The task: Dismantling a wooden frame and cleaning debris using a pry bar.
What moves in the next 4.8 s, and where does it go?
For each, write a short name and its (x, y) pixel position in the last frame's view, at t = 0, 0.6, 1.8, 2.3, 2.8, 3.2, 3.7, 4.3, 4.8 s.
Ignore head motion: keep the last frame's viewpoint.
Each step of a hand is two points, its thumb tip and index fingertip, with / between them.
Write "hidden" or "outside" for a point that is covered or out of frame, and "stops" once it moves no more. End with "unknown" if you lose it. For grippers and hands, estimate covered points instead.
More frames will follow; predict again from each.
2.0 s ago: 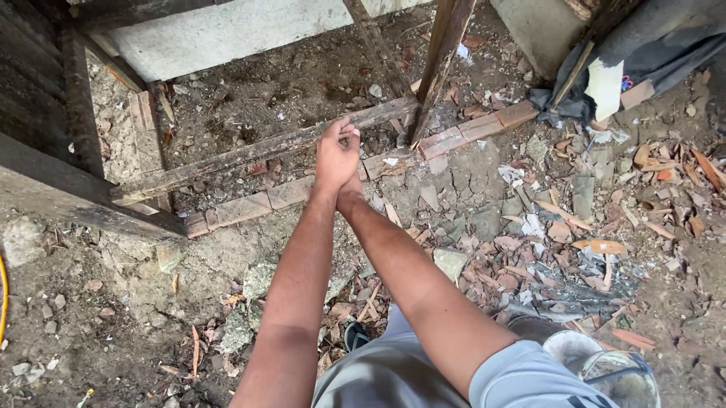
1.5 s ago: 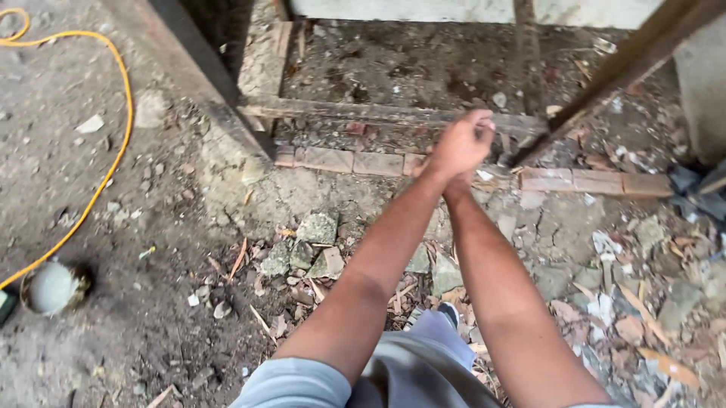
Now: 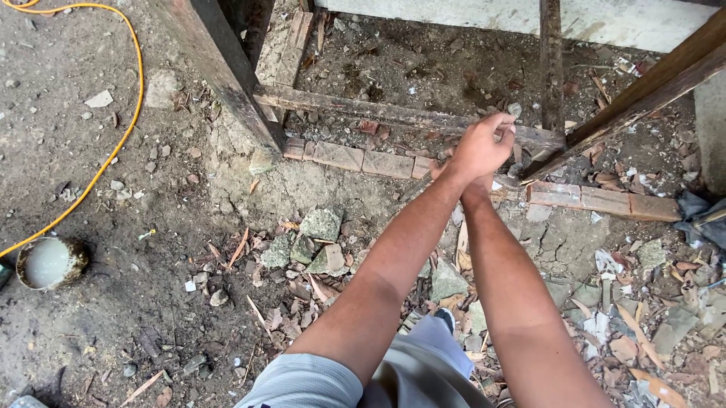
metal pry bar: (498, 136) (495, 135) (484, 136) (484, 137) (486, 139) (483, 132) stops
right hand: (435, 169)/(464, 154) (432, 170)/(460, 152) (427, 169)/(453, 150) (430, 170)/(453, 150) (441, 168)/(453, 147) (443, 157)/(460, 134) (428, 163)/(453, 138) (434, 161)/(453, 144) (426, 161)/(452, 153)

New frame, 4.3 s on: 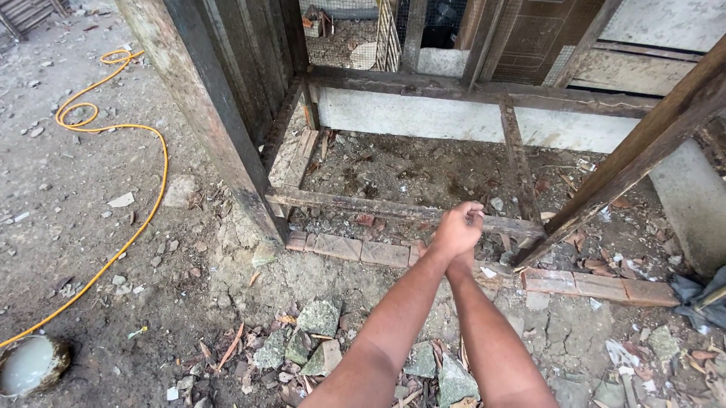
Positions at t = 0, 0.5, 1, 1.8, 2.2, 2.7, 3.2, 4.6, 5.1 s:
metal pry bar: (471, 219) (470, 220) (468, 220) (467, 224) (470, 223) (466, 220) (458, 226) (445, 287) (423, 259)
left hand: (479, 217)/(481, 206) (478, 221)/(481, 207) (476, 222)/(478, 210) (475, 223)/(477, 211) (479, 219)/(481, 209) (474, 221)/(476, 208) (475, 220)/(476, 213) (440, 314)/(436, 293) (409, 271)/(405, 272)
right hand: (427, 246)/(444, 231) (420, 246)/(443, 239) (421, 249)/(446, 237) (421, 252)/(439, 238) (421, 254)/(441, 238) (417, 248)/(439, 236) (420, 257)/(432, 251) (450, 298)/(453, 295) (418, 261)/(432, 260)

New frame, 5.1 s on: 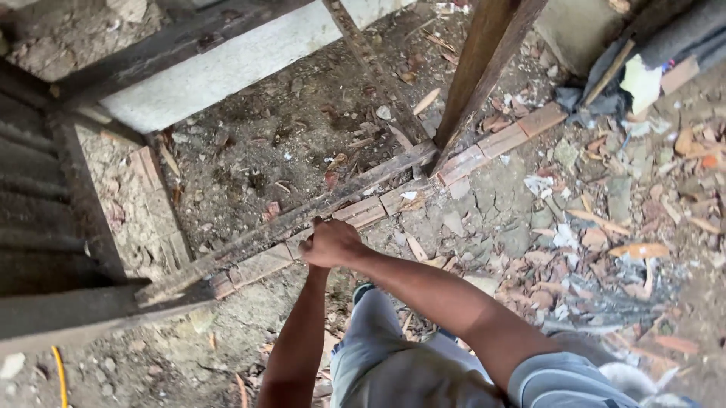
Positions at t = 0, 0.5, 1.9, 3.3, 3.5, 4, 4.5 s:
metal pry bar: (316, 223) (337, 213) (452, 245) (303, 164) (326, 161) (297, 181) (296, 179)
left hand: (313, 234)/(311, 236) (340, 180)/(335, 189) (383, 215)/(384, 211) (324, 139)/(320, 157) (317, 156)/(325, 167) (253, 180)/(274, 198) (306, 182)/(308, 189)
right hand: (304, 247)/(323, 230) (380, 245)/(400, 223) (444, 255)/(452, 267) (290, 158)/(291, 164) (342, 171)/(329, 161) (308, 190)/(305, 189) (287, 191)/(289, 193)

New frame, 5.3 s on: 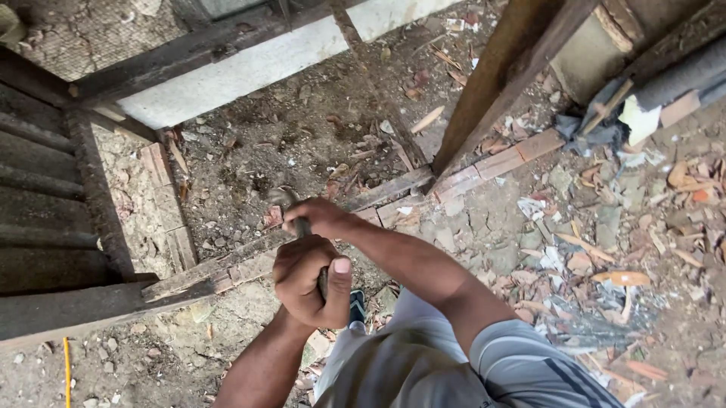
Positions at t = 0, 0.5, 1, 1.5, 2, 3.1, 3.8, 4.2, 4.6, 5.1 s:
metal pry bar: (303, 229) (399, 205) (334, 206) (379, 199) (334, 217) (508, 218) (556, 218) (509, 225) (512, 212) (489, 195)
left hand: (341, 259)/(331, 275) (386, 229)/(389, 226) (326, 253)/(322, 267) (354, 239)/(350, 246) (332, 264)/(320, 278) (596, 256)/(555, 251) (611, 228)/(584, 224) (534, 203)/(525, 210) (541, 187)/(527, 193) (505, 151)/(495, 166)
right hand: (288, 231)/(285, 226) (405, 195)/(401, 185) (337, 201)/(336, 205) (402, 186)/(400, 179) (327, 211)/(334, 212) (488, 224)/(500, 210) (522, 223)/(524, 219) (497, 233)/(507, 222) (537, 220)/(537, 223) (636, 217)/(627, 221)

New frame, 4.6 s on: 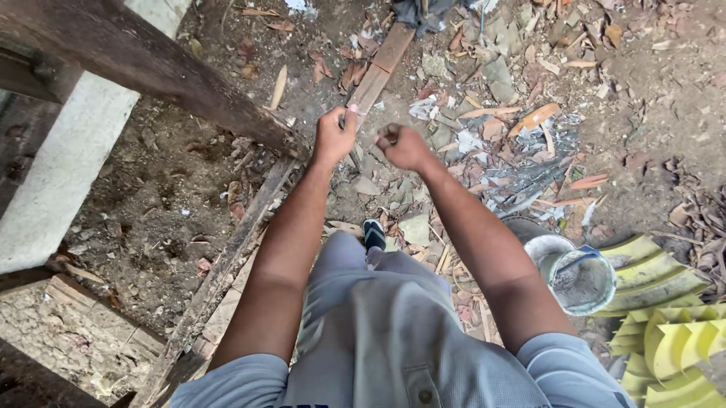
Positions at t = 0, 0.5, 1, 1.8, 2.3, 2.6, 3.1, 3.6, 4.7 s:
metal pry bar: (352, 147) (327, 145) (323, 151) (348, 117) (357, 90) (352, 83) (353, 91) (358, 93) (350, 104)
short weathered wooden beam: (194, 84) (194, 84) (194, 84) (194, 84) (194, 84) (219, 42) (228, 11) outside (303, 16)
left hand: (354, 108)/(351, 120) (305, 98)/(310, 116) (287, 104)/(297, 122) (299, 84)/(315, 103) (302, 67)/(282, 110) (312, 62)/(294, 94) (311, 73)/(297, 106) (315, 76)/(298, 109) (306, 91)/(290, 121)
right hand: (375, 140)/(380, 139) (430, 84)/(431, 90) (338, 92)/(341, 90) (352, 74)/(358, 78) (328, 117)/(344, 112) (310, 127)/(321, 126) (325, 92)/(331, 93) outside (358, 61)/(369, 58)

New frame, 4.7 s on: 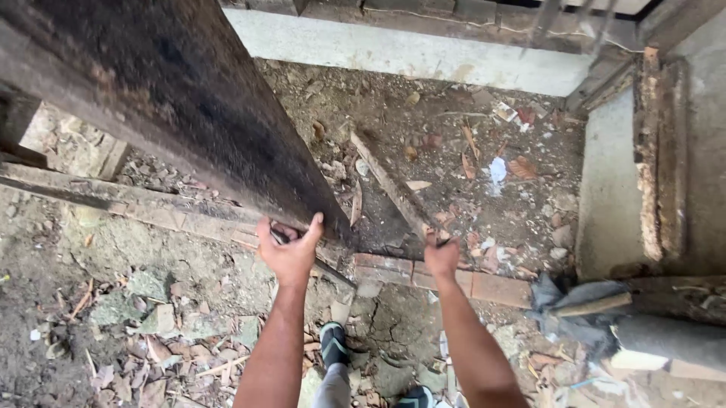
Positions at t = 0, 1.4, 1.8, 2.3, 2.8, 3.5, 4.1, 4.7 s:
metal pry bar: (319, 265) (294, 334) (261, 311) (269, 295) (360, 336) outside outside outside
short weathered wooden beam: (394, 187) (487, 298) (519, 358) outside outside outside outside outside
left hand: (317, 217)/(279, 212) (304, 287)/(309, 294) (254, 258)/(259, 269) (268, 244)/(271, 251) (415, 306)/(396, 307) outside outside outside
right hand: (431, 233)/(443, 242) (540, 385)/(586, 365) outside outside outside outside outside outside

